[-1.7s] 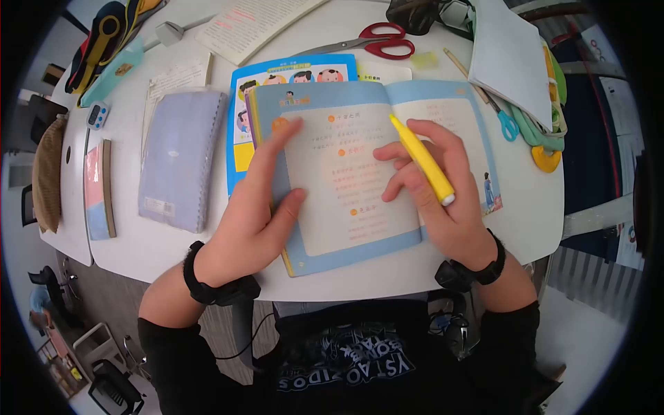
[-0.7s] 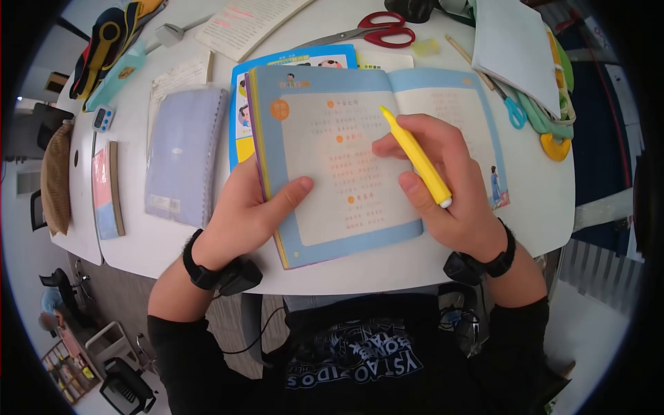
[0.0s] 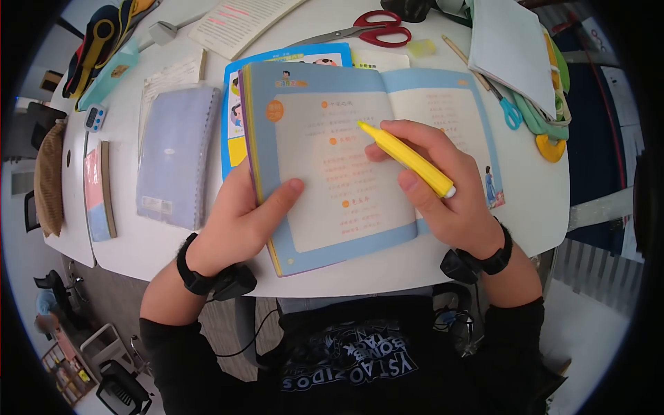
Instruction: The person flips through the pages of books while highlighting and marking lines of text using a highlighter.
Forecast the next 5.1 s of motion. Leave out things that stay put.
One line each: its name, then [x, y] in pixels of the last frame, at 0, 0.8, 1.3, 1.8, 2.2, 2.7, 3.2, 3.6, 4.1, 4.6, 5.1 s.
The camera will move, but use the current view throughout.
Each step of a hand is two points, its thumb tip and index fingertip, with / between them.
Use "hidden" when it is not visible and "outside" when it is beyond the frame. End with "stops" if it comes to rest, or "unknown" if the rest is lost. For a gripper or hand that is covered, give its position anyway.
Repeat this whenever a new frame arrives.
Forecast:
open textbook with blue-bordered pages: [376, 159] [358, 142] [359, 143] [365, 146] [362, 145] [362, 145] [369, 154] [370, 159] stops
yellow highlighter: [408, 159] [427, 179] [406, 184] [395, 202] [381, 217] [387, 209] [407, 194] [421, 192] [419, 201] [413, 185] [413, 184]
left hand: [299, 185]/[308, 153] [277, 161]/[286, 137] [278, 163]/[285, 138] [294, 184]/[298, 145] [291, 184]/[298, 146] [290, 184]/[296, 145] [313, 202]/[315, 158] [316, 203]/[319, 167] [315, 206]/[317, 168] stops
right hand: [405, 173]/[389, 126] [426, 183]/[411, 156] [393, 196]/[388, 163] [385, 211]/[374, 179] [370, 230]/[358, 199] [372, 221]/[367, 191] [377, 205]/[385, 176] [385, 199]/[407, 188] [383, 210]/[393, 187] [382, 185]/[395, 180] [382, 187]/[391, 168]

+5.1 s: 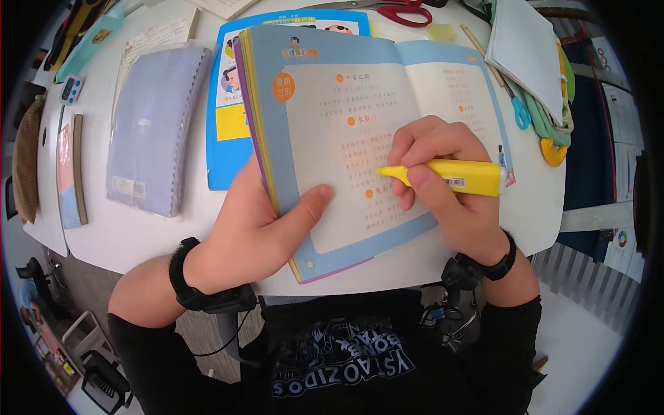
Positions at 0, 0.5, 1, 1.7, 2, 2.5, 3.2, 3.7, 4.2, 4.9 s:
yellow highlighter: [444, 176] [443, 190] [439, 193] [437, 206] [450, 194] [442, 201] [466, 182] [454, 187] [452, 179] [451, 188]
left hand: [324, 193]/[329, 152] [325, 192]/[329, 143] [327, 192]/[331, 145] [327, 189]/[329, 147] [326, 195]/[331, 148] [324, 193]/[329, 147] [314, 188]/[318, 147] [317, 184]/[315, 144] [310, 178]/[317, 143] [316, 182]/[319, 148]
right hand: [408, 177]/[420, 156] [405, 180]/[431, 168] [404, 177]/[430, 175] [399, 187]/[427, 187] [416, 174]/[441, 177] [405, 178]/[433, 176] [436, 164]/[454, 160] [420, 168]/[441, 169] [419, 173]/[443, 150] [416, 184]/[434, 169]

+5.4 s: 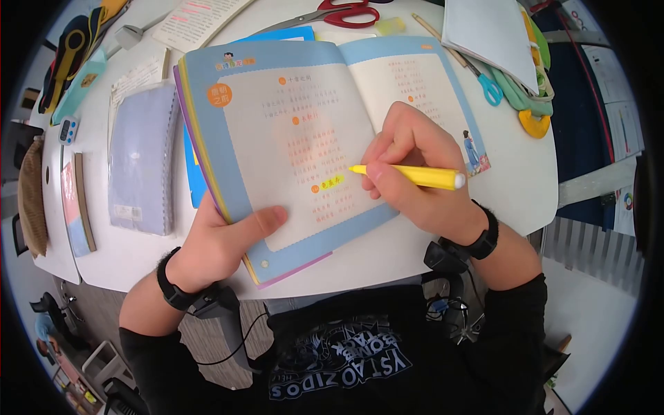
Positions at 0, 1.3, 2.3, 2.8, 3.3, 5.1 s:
yellow highlighter: [409, 175] [407, 177] [407, 181] [412, 167] [414, 175] [420, 155]
right hand: [371, 173]/[393, 166] [366, 170]/[391, 170] [369, 174]/[396, 174] [374, 155]/[401, 162] [375, 165]/[400, 169] [391, 136]/[408, 151]

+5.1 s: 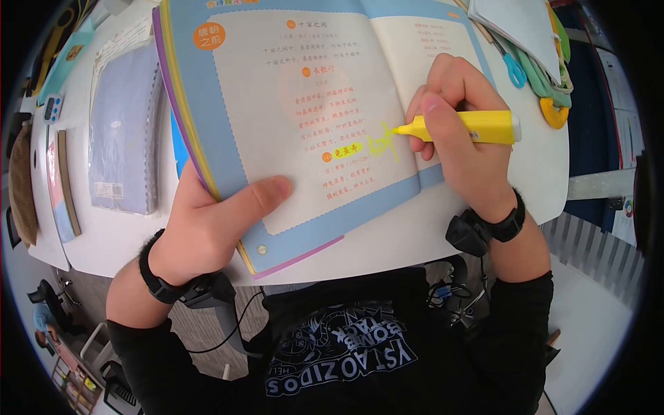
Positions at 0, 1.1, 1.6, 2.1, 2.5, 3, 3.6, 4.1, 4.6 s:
yellow highlighter: [459, 128] [463, 119] [466, 121] [466, 122] [466, 127] [463, 188] [449, 181] [456, 160] [462, 159]
right hand: [426, 101]/[443, 121] [429, 92]/[448, 112] [430, 96]/[452, 116] [431, 98]/[452, 120] [430, 101]/[452, 124] [430, 156]/[449, 169] [401, 158]/[443, 164] [410, 141]/[448, 151] [419, 135]/[447, 152]

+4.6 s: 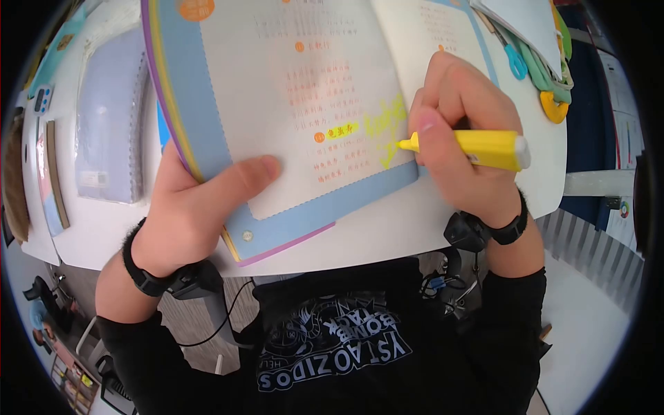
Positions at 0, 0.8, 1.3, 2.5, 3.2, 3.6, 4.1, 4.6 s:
open textbook with blue-bordered pages: [344, 79] [341, 82] [341, 82] [345, 82] [361, 71] [356, 74] [353, 76] [348, 75]
yellow highlighter: [465, 146] [466, 137] [469, 132] [497, 147] [481, 40] [458, 51] [447, 136] [407, 167]
left hand: [269, 165]/[281, 128] [269, 170]/[277, 131] [268, 170]/[275, 130] [265, 166]/[271, 124] [267, 163]/[282, 102] [265, 167]/[285, 102] [267, 168]/[281, 113] [263, 169]/[279, 107]
right hand: [420, 119]/[450, 137] [434, 109]/[459, 129] [433, 103]/[454, 123] [468, 108]/[478, 120] [477, 47]/[468, 12] [449, 66]/[441, 29] [427, 142]/[424, 91] [397, 187]/[377, 152]

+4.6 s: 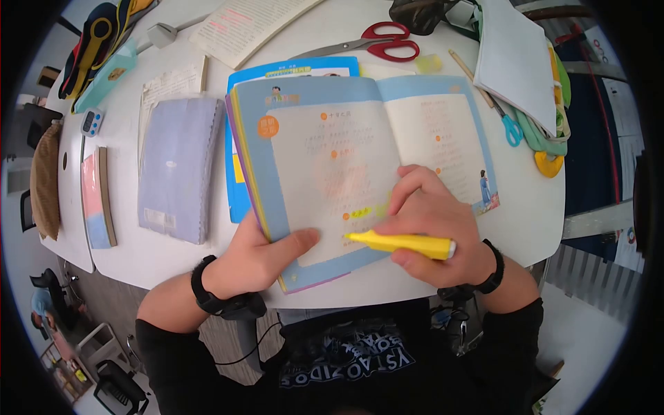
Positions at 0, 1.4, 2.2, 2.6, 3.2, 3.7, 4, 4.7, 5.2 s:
yellow highlighter: [403, 243] [441, 221] [413, 213] [415, 220] [461, 144] [419, 214] [441, 157] [458, 101] [477, 101]
left hand: [311, 236]/[322, 193] [312, 234]/[325, 190] [311, 235]/[324, 196] [312, 235]/[322, 195] [312, 236]/[323, 197] [307, 235]/[321, 197] [309, 236]/[321, 196] [309, 232]/[320, 194] [312, 220]/[324, 182]
right hand: [396, 254]/[384, 234] [428, 220]/[428, 222] [413, 226]/[398, 208] [411, 229]/[403, 206] [463, 161]/[454, 139] [435, 224]/[426, 201] [466, 168]/[453, 143] [480, 118]/[470, 95] [482, 122]/[487, 106]

